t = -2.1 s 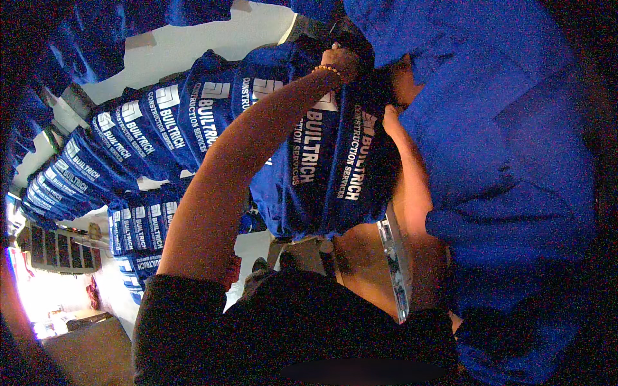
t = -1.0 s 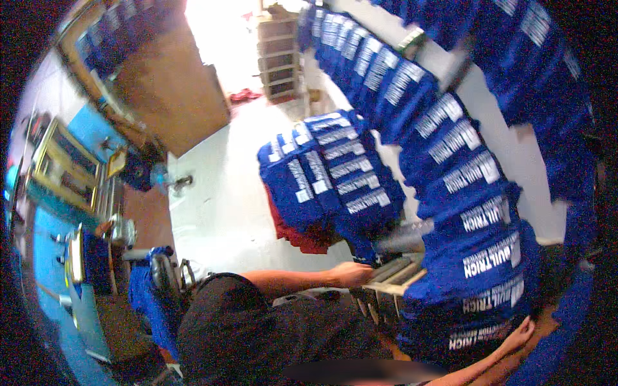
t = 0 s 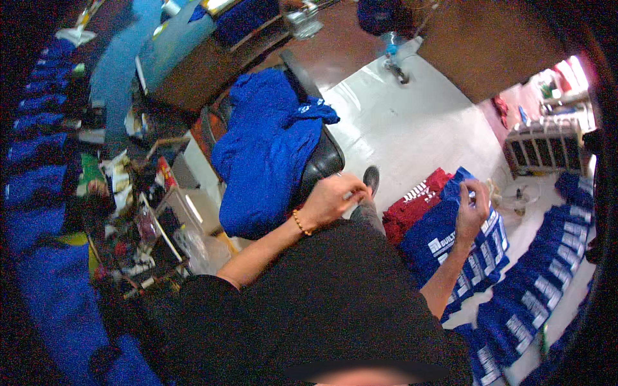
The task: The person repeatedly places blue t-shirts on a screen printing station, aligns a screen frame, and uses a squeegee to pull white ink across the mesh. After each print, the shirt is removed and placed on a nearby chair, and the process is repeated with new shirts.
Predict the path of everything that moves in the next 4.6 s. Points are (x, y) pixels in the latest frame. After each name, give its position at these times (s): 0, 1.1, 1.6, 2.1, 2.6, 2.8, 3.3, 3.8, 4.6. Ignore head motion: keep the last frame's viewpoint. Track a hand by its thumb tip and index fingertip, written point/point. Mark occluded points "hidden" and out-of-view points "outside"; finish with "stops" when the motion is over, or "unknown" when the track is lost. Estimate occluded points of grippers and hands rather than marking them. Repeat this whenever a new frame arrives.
plain blue t-shirt: (268, 154) (267, 139) (262, 132) (223, 120) outside outside outside outside (177, 1)
left hand: (363, 194)/(363, 189) (304, 156)/(293, 152) (253, 153)/(260, 163) (85, 152)/(89, 154) outside outside outside outside outside
right hand: (463, 186)/(466, 186) (379, 91)/(376, 89) (344, 59)/(342, 58) (317, 25)/(313, 26) outside outside outside outside (200, 11)/(193, 15)

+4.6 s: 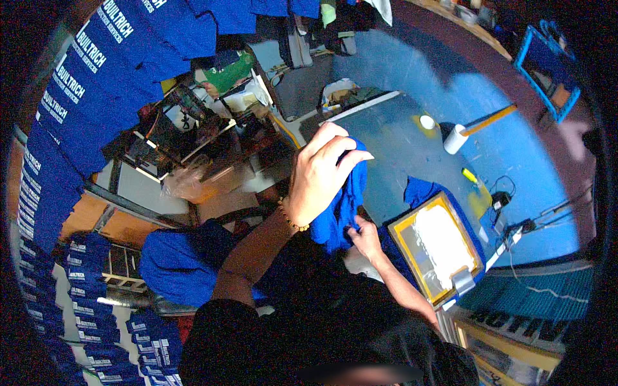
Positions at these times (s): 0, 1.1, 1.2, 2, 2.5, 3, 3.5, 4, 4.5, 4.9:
plain blue t-shirt: (340, 207) (339, 161) (339, 158) (338, 157) (352, 133) (372, 156) (373, 155) (373, 149) stops
left hand: (364, 156)/(352, 149) (295, 116)/(295, 113) (295, 112)/(294, 110) (305, 107)/(305, 106) (330, 78)/(331, 78) (374, 105)/(373, 103) (378, 136)/(385, 133) (353, 124)/(357, 116) (329, 132)/(331, 125) (327, 132)/(330, 127)
right hand: (348, 229)/(351, 216) (400, 211)/(399, 209) (402, 204)/(403, 201) (388, 203)/(390, 203) (420, 183)/(417, 189) (432, 169)/(434, 173) (381, 146)/(385, 142) (410, 162)/(417, 150) (388, 179)/(397, 171) (389, 178)/(397, 169)

